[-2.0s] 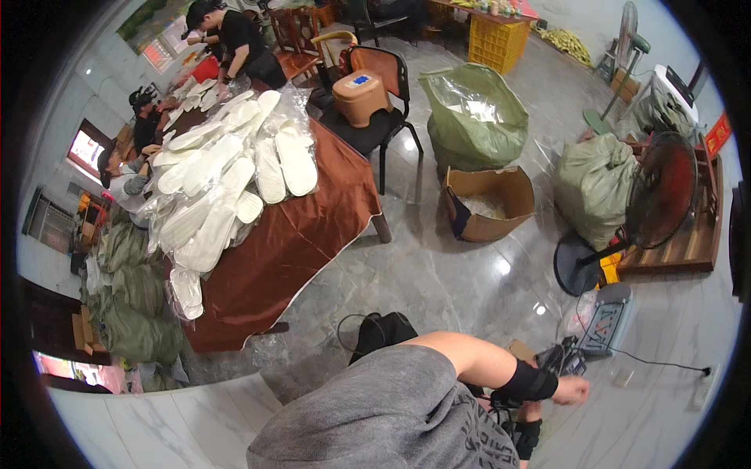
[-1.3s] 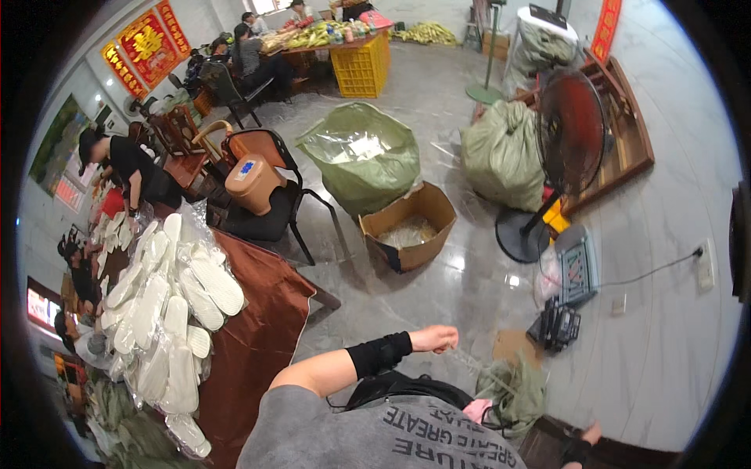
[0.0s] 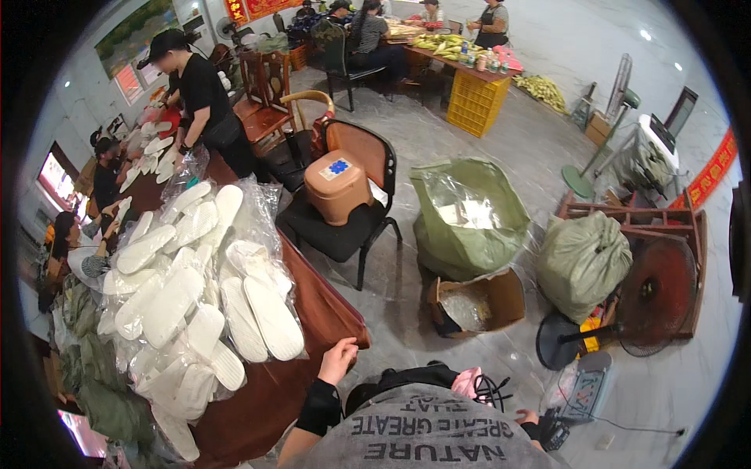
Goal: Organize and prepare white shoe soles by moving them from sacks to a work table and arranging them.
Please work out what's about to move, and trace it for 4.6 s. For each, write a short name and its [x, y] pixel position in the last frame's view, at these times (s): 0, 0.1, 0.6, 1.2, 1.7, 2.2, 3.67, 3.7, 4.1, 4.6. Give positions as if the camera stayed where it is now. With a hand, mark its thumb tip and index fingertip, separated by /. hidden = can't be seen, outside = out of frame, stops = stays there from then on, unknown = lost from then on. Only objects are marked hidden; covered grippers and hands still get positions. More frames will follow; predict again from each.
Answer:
left hand: [354, 349]/[355, 340] [350, 346]/[349, 338] [343, 311]/[338, 305] [298, 328]/[292, 323] [287, 342]/[282, 341] [328, 289]/[328, 289] [323, 314]/[317, 317] [324, 314]/[317, 317] [322, 312]/[315, 315] [320, 308]/[314, 309]
right hand: [517, 421]/[517, 414] [521, 408]/[529, 395] [512, 246]/[509, 242] [352, 195]/[344, 194] [274, 192]/[268, 194] [198, 205]/[190, 208] [268, 228]/[246, 236] [269, 228]/[247, 236] [267, 227]/[245, 236] [266, 221]/[247, 235]

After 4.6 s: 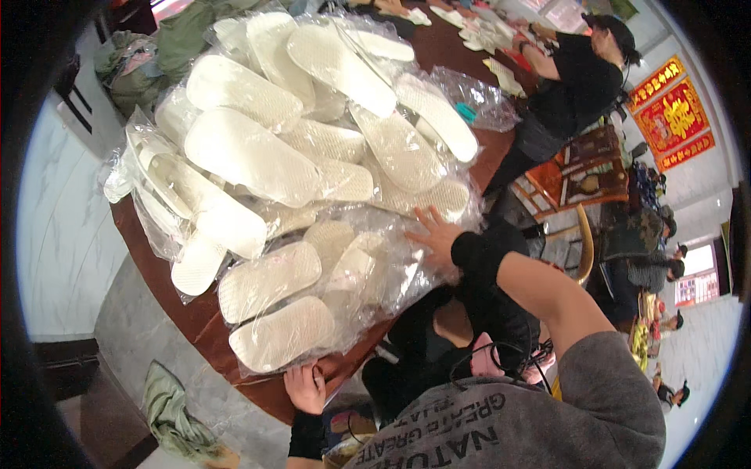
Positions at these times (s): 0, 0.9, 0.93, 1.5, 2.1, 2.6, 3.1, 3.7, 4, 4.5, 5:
pair of white slippers: [381, 148] [381, 148] [381, 148] [407, 127] [386, 72] [418, 188] [425, 195] [415, 194] [412, 194] [422, 190] [436, 163]
clear plastic slipper bag: [381, 148] [381, 148] [381, 148] [403, 127] [380, 79] [417, 197] [425, 203] [415, 203] stops
left hand: [316, 371]/[313, 363] [319, 388]/[310, 373] [325, 382]/[315, 366] [422, 166]/[436, 132] [404, 56]/[391, 58] [359, 212]/[368, 206] [383, 229]/[366, 227] [377, 226]/[365, 220] [375, 225]/[370, 218] [376, 225]/[366, 218] [374, 223]/[361, 212]
right hand: [430, 259]/[406, 233] [473, 229]/[465, 222] [474, 229]/[467, 222] [520, 224]/[514, 218] [506, 204]/[498, 198] [469, 156]/[460, 147] [470, 158]/[464, 153] [456, 159]/[455, 151] [446, 155]/[448, 152] [455, 149]/[458, 142] [462, 125]/[464, 126]

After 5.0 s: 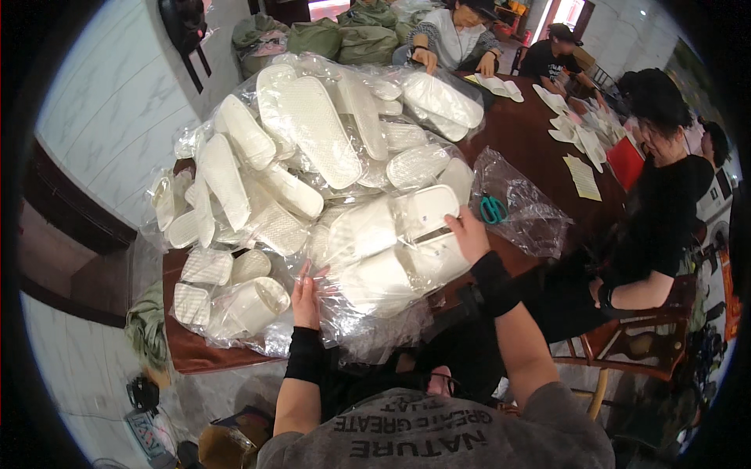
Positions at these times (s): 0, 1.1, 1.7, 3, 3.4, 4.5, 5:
teal-handled scissors: [490, 209] [485, 207] [477, 213] [361, 286] [501, 201] [490, 224] [490, 224]
pair of white slippers: [393, 249] [508, 156] stops
empty clear plastic bag: [521, 205] [526, 216] [525, 217] [372, 303] [380, 283] [381, 299] [396, 300]
clear plastic slipper bag: [364, 276] [378, 275] [382, 282] hidden hidden hidden hidden
left hand: [305, 277]/[308, 263] [303, 283]/[301, 269] [306, 278]/[306, 266] [300, 281]/[311, 275] [298, 280]/[305, 273] [306, 308]/[309, 301] [322, 305]/[317, 308]
right hand: [447, 216]/[457, 219] [486, 210]/[494, 196] [479, 220]/[483, 202] [379, 292]/[360, 270] [500, 204]/[504, 192] [437, 253]/[442, 226] [406, 318]/[396, 288]

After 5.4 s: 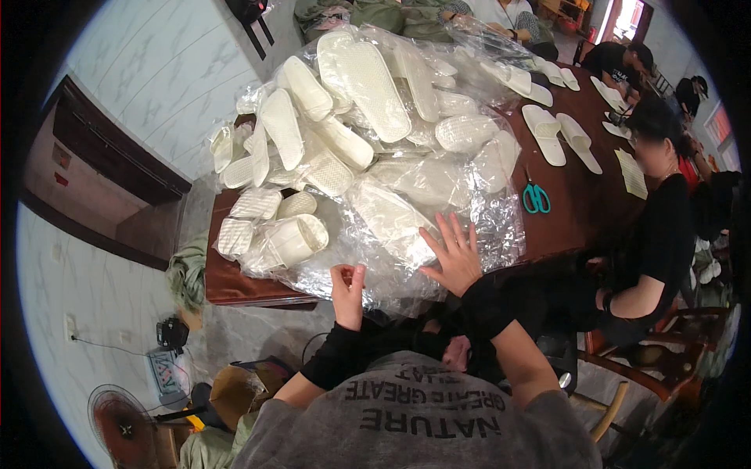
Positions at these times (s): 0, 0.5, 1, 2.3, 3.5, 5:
pair of white slippers: [411, 204] [411, 204] [411, 204] [528, 166] [405, 227] [408, 240]
clear plastic slipper bag: [417, 208] [417, 208] [417, 208] [530, 164] [407, 233] [412, 246]
left hand: [358, 267]/[350, 267] [371, 295]/[368, 293] [354, 231]/[360, 239] [296, 254]/[299, 254] [336, 237]/[349, 236] [339, 237]/[354, 232]
right hand: [424, 269]/[424, 230] [411, 251]/[411, 220] [413, 247]/[415, 218] [575, 135]/[573, 137] [449, 178]/[453, 177] [453, 216]/[461, 200]

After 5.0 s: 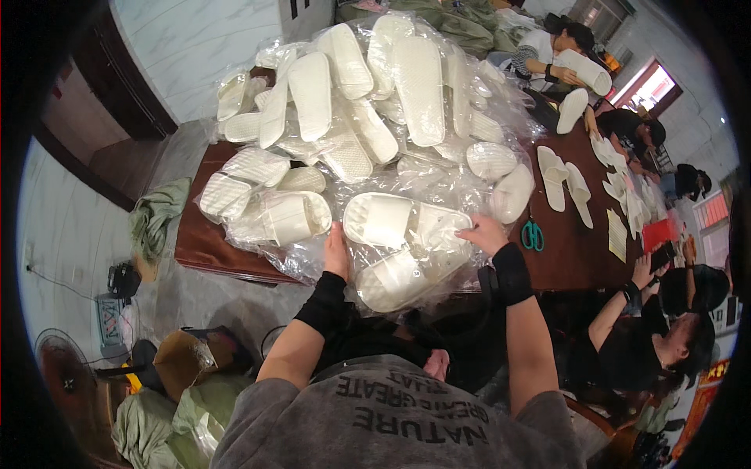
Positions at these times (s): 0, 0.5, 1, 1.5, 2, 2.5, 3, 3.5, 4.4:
pair of white slippers: [407, 246] [404, 253] [409, 254] [406, 243] [417, 240] [402, 240] [468, 253] [453, 240] [583, 214]
clear plastic slipper bag: [407, 252] [407, 257] [414, 256] [410, 249] [420, 246] [403, 250] [410, 247] [399, 245] [429, 242]
left hand: [337, 225]/[351, 224] [341, 226]/[350, 226] [348, 223]/[354, 223] [343, 222]/[356, 224] [351, 225]/[353, 228] [363, 241]/[364, 221] [367, 241]/[370, 220] [350, 224]/[347, 206] [372, 237]/[367, 211]
right hand: [458, 234]/[467, 220] [451, 252]/[454, 228] [452, 259]/[455, 228] [452, 244]/[456, 219] [451, 246]/[458, 221] [444, 240]/[453, 216] [510, 256]/[503, 231] [493, 234]/[492, 209] [609, 228]/[621, 210]

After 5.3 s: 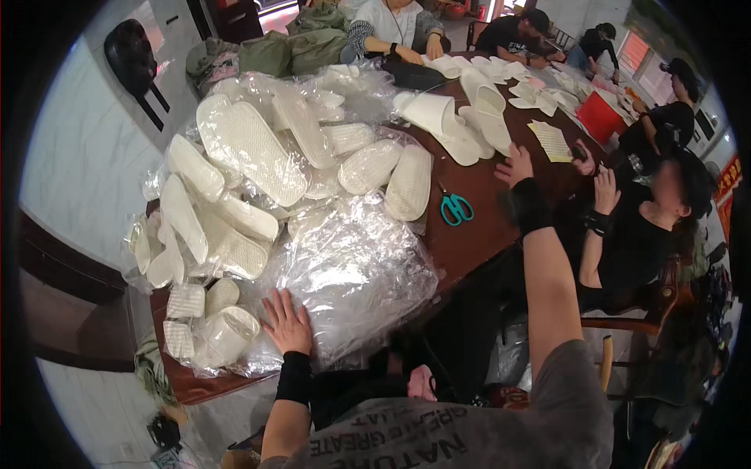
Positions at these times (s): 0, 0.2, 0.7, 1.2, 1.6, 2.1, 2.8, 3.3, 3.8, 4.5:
pair of white slippers: [467, 120] [447, 110] stops
white slipper: [408, 182] [408, 182] [414, 185] [439, 163] [429, 209] stops
white slipper: [370, 166] [370, 166] [443, 149] [394, 153] [378, 198] [378, 198] [378, 198] [378, 198] [401, 160] [410, 142]
clear plastic slipper bag: [390, 174] [390, 174] [399, 165] [377, 133] [368, 184] [309, 371] [345, 299] [350, 283] stops
right hand: [506, 149]/[507, 148] [430, 197]/[430, 201] [468, 113]/[464, 106] [419, 55]/[408, 52] [505, 80]/[480, 75] [289, 293]/[305, 275] [316, 292]/[306, 262] [335, 257]/[334, 232] [421, 180]/[395, 151] [309, 179]/[283, 169]

